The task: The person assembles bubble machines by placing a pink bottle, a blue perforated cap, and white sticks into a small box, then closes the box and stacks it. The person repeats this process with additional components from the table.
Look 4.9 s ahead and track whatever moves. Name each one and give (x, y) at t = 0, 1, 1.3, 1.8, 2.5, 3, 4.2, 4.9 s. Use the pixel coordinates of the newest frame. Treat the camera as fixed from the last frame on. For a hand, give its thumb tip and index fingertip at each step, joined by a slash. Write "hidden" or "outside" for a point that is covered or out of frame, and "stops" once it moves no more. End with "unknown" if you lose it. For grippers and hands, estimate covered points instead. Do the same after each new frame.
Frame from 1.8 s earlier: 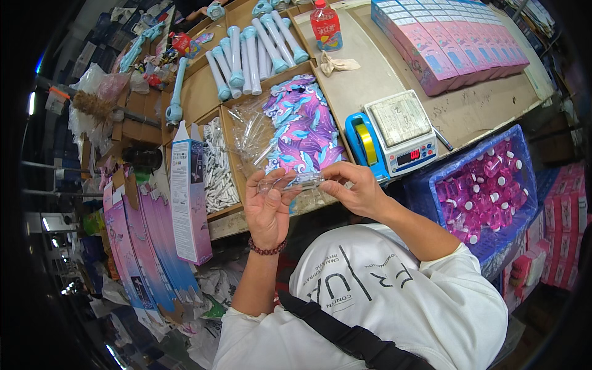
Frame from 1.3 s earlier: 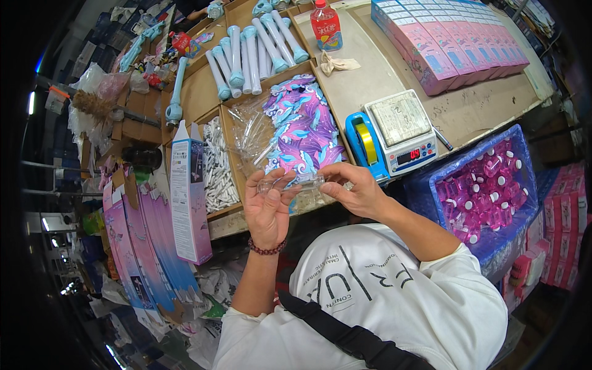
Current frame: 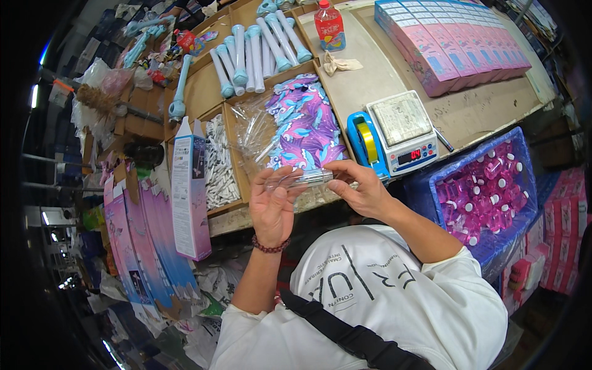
clear plastic tube: (300, 179) (301, 181) (303, 182) (308, 195) (315, 199) (317, 200) (309, 197) (317, 194)
left hand: (280, 192)/(270, 168) (280, 193)/(271, 168) (282, 194)/(274, 169) (322, 203)/(309, 177) (333, 215)/(310, 198) (336, 212)/(306, 191) (312, 201)/(302, 189) (321, 197)/(304, 184)
right hand: (329, 186)/(326, 168) (329, 181)/(328, 175) (335, 174)/(332, 183) (325, 179)/(321, 198) (319, 186)/(316, 203) (318, 185)/(314, 199) (334, 196)/(333, 192) (334, 203)/(330, 189)

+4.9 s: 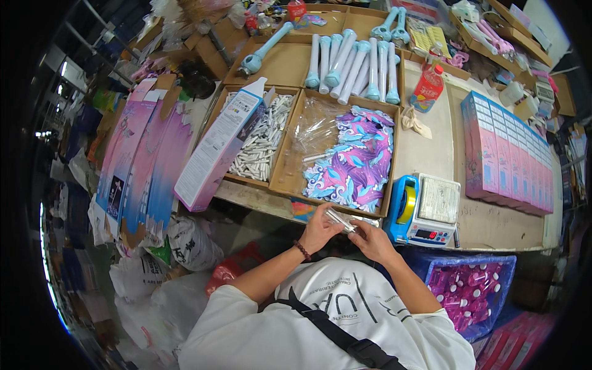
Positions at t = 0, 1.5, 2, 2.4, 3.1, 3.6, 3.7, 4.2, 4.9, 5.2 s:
pink and blue carton: (220, 148) (221, 161) (187, 171) (190, 160) (192, 199) (196, 204) (196, 203) (182, 195) (193, 202) (193, 205)
left hand: (341, 225)/(331, 205) (223, 210)/(195, 171) (161, 163)/(168, 138) (191, 168)/(160, 134) (222, 169)/(213, 143) (223, 169)/(219, 149) (222, 169)/(218, 148) (228, 183)/(202, 143) (204, 216)/(178, 191) (206, 221)/(179, 200)
right hand: (350, 237)/(353, 222) (226, 184)/(253, 153) (194, 188)/(205, 157) (208, 173)/(209, 155) unknown

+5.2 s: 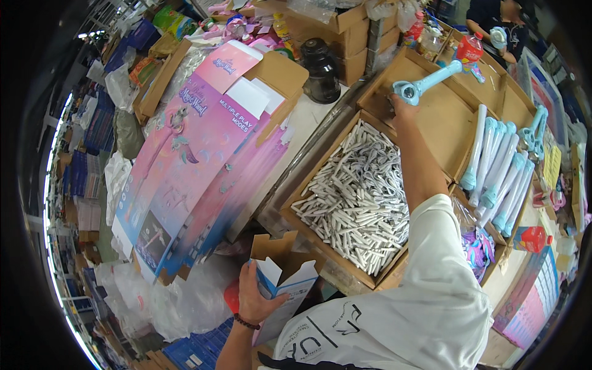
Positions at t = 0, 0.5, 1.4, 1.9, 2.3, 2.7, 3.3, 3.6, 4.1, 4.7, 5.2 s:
pink and blue carton: (280, 289) (281, 287) (301, 324) outside outside outside outside outside outside outside outside
light blue bubble wand handle: (428, 81) (485, 121) (469, 318) (488, 356) hidden hidden outside outside outside outside outside
left hand: (285, 298)/(254, 262) (281, 295)/(262, 257) (298, 324)/(298, 289) outside/(371, 356) outside outside outside outside (294, 365)/(346, 359) outside outside
right hand: (389, 93)/(408, 98) (481, 143)/(485, 125) unknown

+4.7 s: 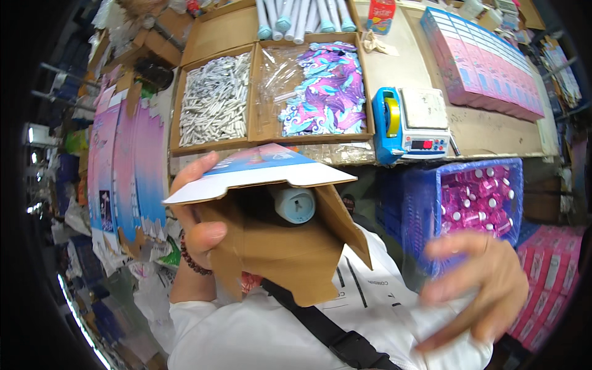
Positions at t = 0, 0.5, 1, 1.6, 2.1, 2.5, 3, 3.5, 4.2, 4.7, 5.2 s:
pink and blue carton: (273, 217) (316, 220) (326, 210) (323, 214) (320, 223) (268, 211) (275, 199) (294, 199) (307, 138) (311, 136) (370, 176)
light blue bubble wand handle: (294, 203) (340, 203) (343, 196) (344, 197) (337, 215) hidden hidden hidden (331, 151) (336, 149) (379, 162)
pink bottle with white cap: hidden hidden (431, 214) (453, 209) (420, 248) hidden hidden hidden (315, 165) (325, 165) (343, 163)
pink bottle with white cap: hidden hidden hidden hidden hidden hidden hidden hidden (447, 209) (428, 196) (452, 199)
left hand: (216, 234)/(210, 159) (315, 278)/(231, 172) (319, 272)/(261, 208) (314, 271)/(267, 222) (325, 269)/(295, 236) (322, 264)/(295, 229) (342, 267)/(337, 237) (306, 256)/(260, 202) (296, 199)/(239, 110) (311, 198)/(249, 112) (360, 250)/(348, 174)
right hand: (462, 315)/(437, 310) (466, 176)/(465, 174) (426, 218)/(433, 219) (453, 211)/(460, 206) (439, 277)/(451, 216) (323, 251)/(312, 214) (342, 229)/(331, 205) (353, 230)/(348, 205) (437, 216)/(437, 216) (423, 203)/(434, 196) (457, 204)/(458, 197)

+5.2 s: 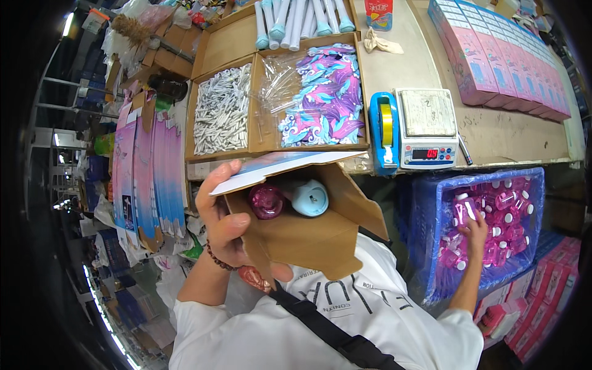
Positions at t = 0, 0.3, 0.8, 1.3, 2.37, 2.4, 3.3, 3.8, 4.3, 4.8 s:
pink and blue carton: (296, 213) (295, 225) (243, 229) (243, 229) (199, 244) (198, 242) (204, 214) (195, 204) (176, 216) (172, 230)
light blue bubble wand handle: (309, 198) (299, 215) hidden hidden (210, 251) (210, 250) hidden hidden (185, 215) (175, 228)
pink bottle with white cap: (266, 201) (254, 220) hidden hidden hidden hidden hidden hidden hidden hidden
pink bottle with white cap: (464, 211) (448, 243) hidden hidden (182, 247) (182, 247) hidden hidden (160, 211) (160, 225)
white tube with blue cap: (294, 19) (294, 19) (294, 19) (294, 19) (294, 19) (294, 19) (296, 17) (289, 7) (290, 41) (277, 205)
left hand: (293, 277)/(244, 220) (295, 278)/(248, 227) (284, 286)/(249, 255) (277, 288)/(248, 265) (188, 265)/(172, 217) (186, 262)/(172, 215) (159, 238)/(166, 199) (153, 223)/(158, 202) (182, 258)/(148, 215) (186, 260)/(144, 217)
right hand: (468, 218)/(471, 209) (448, 293)/(475, 221) (265, 253)/(272, 232) (273, 255)/(275, 235) (273, 223)/(270, 177) (280, 200)/(284, 158) (301, 48)/(306, 51) (293, 37)/(294, 41) outside unknown

